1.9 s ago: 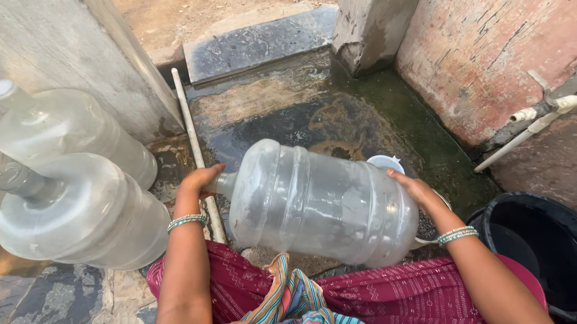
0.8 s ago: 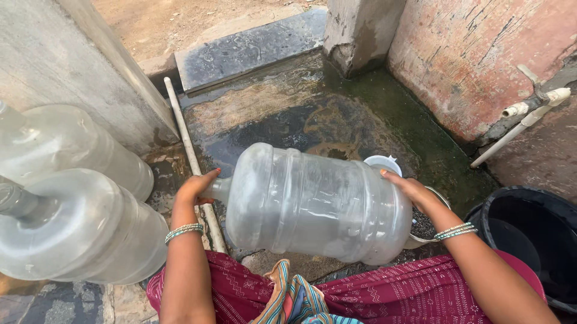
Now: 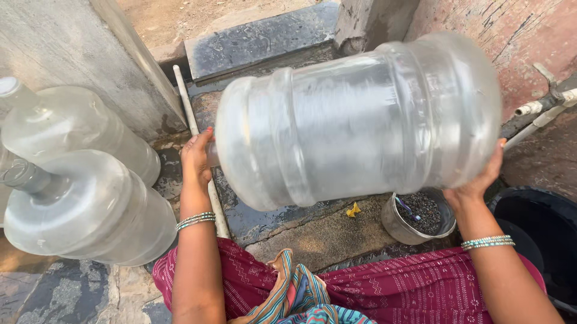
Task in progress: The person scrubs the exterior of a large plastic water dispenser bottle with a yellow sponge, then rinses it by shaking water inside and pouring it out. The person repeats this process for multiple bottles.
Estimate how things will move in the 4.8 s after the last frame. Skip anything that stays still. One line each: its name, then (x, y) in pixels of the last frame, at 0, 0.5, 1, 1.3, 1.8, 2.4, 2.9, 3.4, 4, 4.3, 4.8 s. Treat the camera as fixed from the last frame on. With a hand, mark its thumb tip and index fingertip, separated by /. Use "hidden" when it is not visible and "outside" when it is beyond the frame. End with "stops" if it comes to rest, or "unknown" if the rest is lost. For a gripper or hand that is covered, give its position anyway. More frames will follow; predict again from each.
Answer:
large clear plastic water bottle: (352, 128) (329, 182) (355, 112) (330, 153) (332, 119) (330, 141) (342, 135) (344, 123) (323, 149) (354, 111) (321, 158)
left hand: (207, 127)/(211, 131) (224, 151)/(219, 161) (198, 128)/(208, 132) (207, 127)/(219, 140) (188, 131)/(185, 127) (205, 136)/(210, 143) (222, 141)/(219, 144) (203, 127)/(211, 135) (204, 136)/(203, 145) (183, 137)/(184, 136) (199, 132)/(208, 147)
right hand: (498, 139)/(453, 125) (405, 155)/(405, 161) (505, 138)/(485, 106) (436, 137)/(422, 138) (459, 139)/(456, 121) (461, 139)/(424, 138) (452, 141)/(452, 122) (495, 135)/(464, 118) (415, 145)/(416, 146) (493, 146)/(475, 117) (423, 141)/(410, 148)

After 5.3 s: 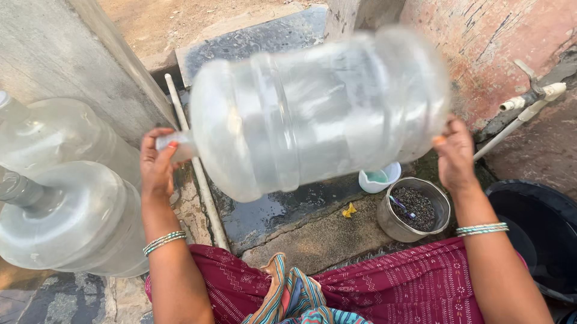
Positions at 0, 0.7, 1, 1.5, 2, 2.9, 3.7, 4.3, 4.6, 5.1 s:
large clear plastic water bottle: (316, 113) (323, 153) (323, 173) (354, 115) (322, 189) (319, 150) (352, 127) (309, 189) (320, 130) (338, 121)
left hand: (176, 145)/(173, 137) (194, 135)/(206, 149) (214, 145)/(212, 157) (196, 135)/(197, 134) (213, 151)/(212, 161) (199, 140)/(203, 146) (172, 140)/(177, 138) (190, 141)/(200, 152) (167, 139)/(176, 128) (173, 137)/(181, 137)
right hand: (435, 141)/(434, 115) (432, 136)/(410, 135) (405, 147)/(402, 151) (490, 134)/(466, 111) (407, 150)/(402, 161) (420, 138)/(404, 140) (479, 150)/(449, 123) (385, 165)/(384, 175) (423, 156)/(421, 145) (475, 146)/(449, 125)

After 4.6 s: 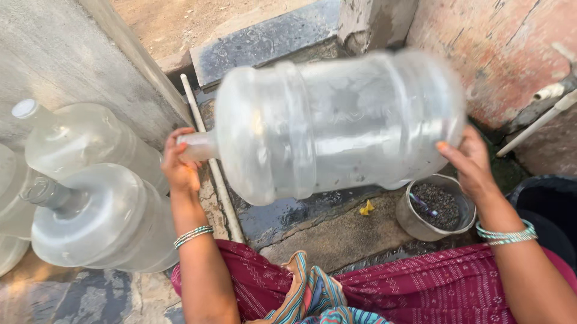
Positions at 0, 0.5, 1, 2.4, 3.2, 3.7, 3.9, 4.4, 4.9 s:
large clear plastic water bottle: (334, 124) (352, 113) (340, 175) (327, 83) (320, 189) (346, 100) (334, 103) (324, 169) (337, 105)
left hand: (182, 144)/(189, 132) (188, 142)/(195, 141) (230, 156)/(228, 174) (189, 139)/(184, 132) (206, 152)/(208, 172) (175, 148)/(175, 144) (175, 140)/(177, 141) (206, 145)/(206, 145) (154, 145)/(159, 137)
right hand: (445, 144)/(442, 132) (503, 130)/(473, 110) (424, 141)/(427, 149) (478, 107)/(458, 89) (402, 145)/(403, 158) (496, 112)/(472, 87) (483, 116)/(456, 95) (408, 133)/(411, 144) (501, 115)/(467, 87)

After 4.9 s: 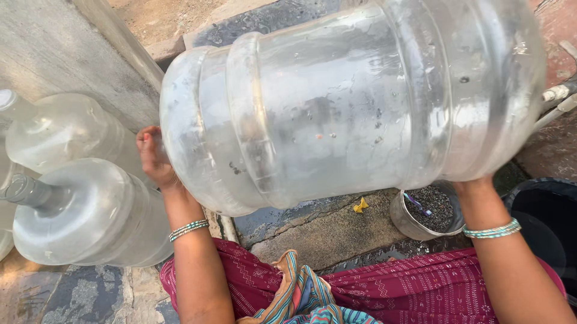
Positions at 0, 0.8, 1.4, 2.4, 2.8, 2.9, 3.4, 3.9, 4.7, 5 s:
large clear plastic water bottle: (343, 103) (313, 179) (274, 161) (306, 162) (323, 95) (335, 103) (316, 163) (338, 95) (352, 93) (337, 141)
left hand: (144, 135)/(150, 126) (330, 141)/(318, 115) (205, 122)/(209, 118) (227, 133)/(209, 140) (198, 203)/(128, 133) (207, 197)/(138, 130) (234, 143)/(216, 148) (208, 153)/(172, 113) (183, 152)/(194, 116) (235, 132)/(224, 126)
right hand: (518, 124)/(482, 92) (359, 164)/(366, 136) (245, 127)/(260, 97) (417, 155)/(409, 172) (527, 99)/(492, 80) (526, 97)/(489, 89) (438, 136)/(431, 155) (527, 96)/(494, 98) (528, 95)/(507, 86) (479, 114)/(457, 137)

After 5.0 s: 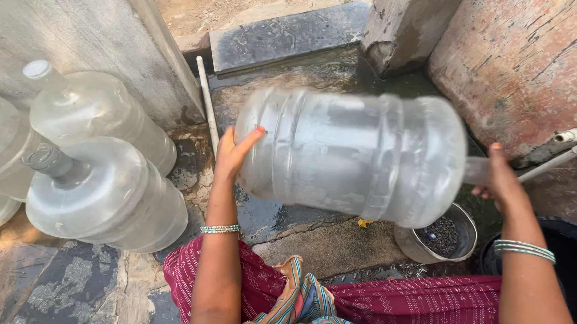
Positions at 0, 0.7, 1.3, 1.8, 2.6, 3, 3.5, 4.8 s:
large clear plastic water bottle: (355, 157) (380, 110) (354, 137) (351, 146) (372, 123) (355, 189) (385, 112) (343, 170)
left hand: (260, 135)/(247, 128) (251, 150)/(213, 104) (240, 134)/(235, 124) (263, 131)/(241, 122) (253, 134)/(230, 102) (280, 150)/(258, 155) (264, 156)/(229, 100) (257, 126)/(242, 133)
right hand: (498, 149)/(472, 169) (541, 140)/(520, 121) (508, 145)/(497, 146) (486, 156)/(467, 168) (529, 139)/(509, 135) (478, 156)/(467, 178) (541, 138)/(515, 123) (470, 153)/(451, 179)

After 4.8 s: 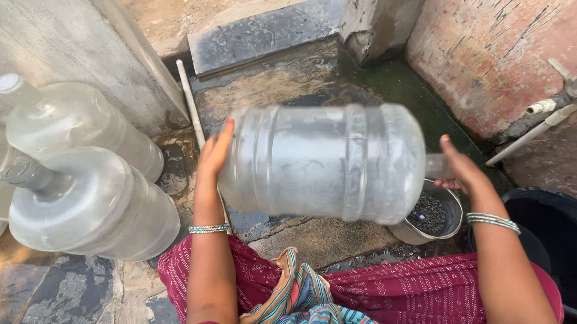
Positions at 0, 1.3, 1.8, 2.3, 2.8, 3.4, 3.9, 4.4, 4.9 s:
large clear plastic water bottle: (325, 162) (339, 134) (345, 127) (329, 168) (340, 179) (359, 105) (325, 180) (365, 103) (320, 172)
left hand: (233, 123)/(220, 132) (231, 142)/(223, 126) (233, 133)/(224, 113) (250, 142)/(226, 149) (259, 145)/(239, 156) (245, 158)/(209, 105) (249, 141)/(223, 150) (201, 207)/(169, 123) (245, 137)/(228, 144)
right hand: (448, 135)/(433, 163) (474, 126)/(471, 128) (491, 123)/(476, 128) (437, 142)/(438, 156) (452, 138)/(453, 152) (531, 123)/(504, 112) (433, 146)/(432, 157) (540, 132)/(519, 123) (434, 152)/(427, 169)

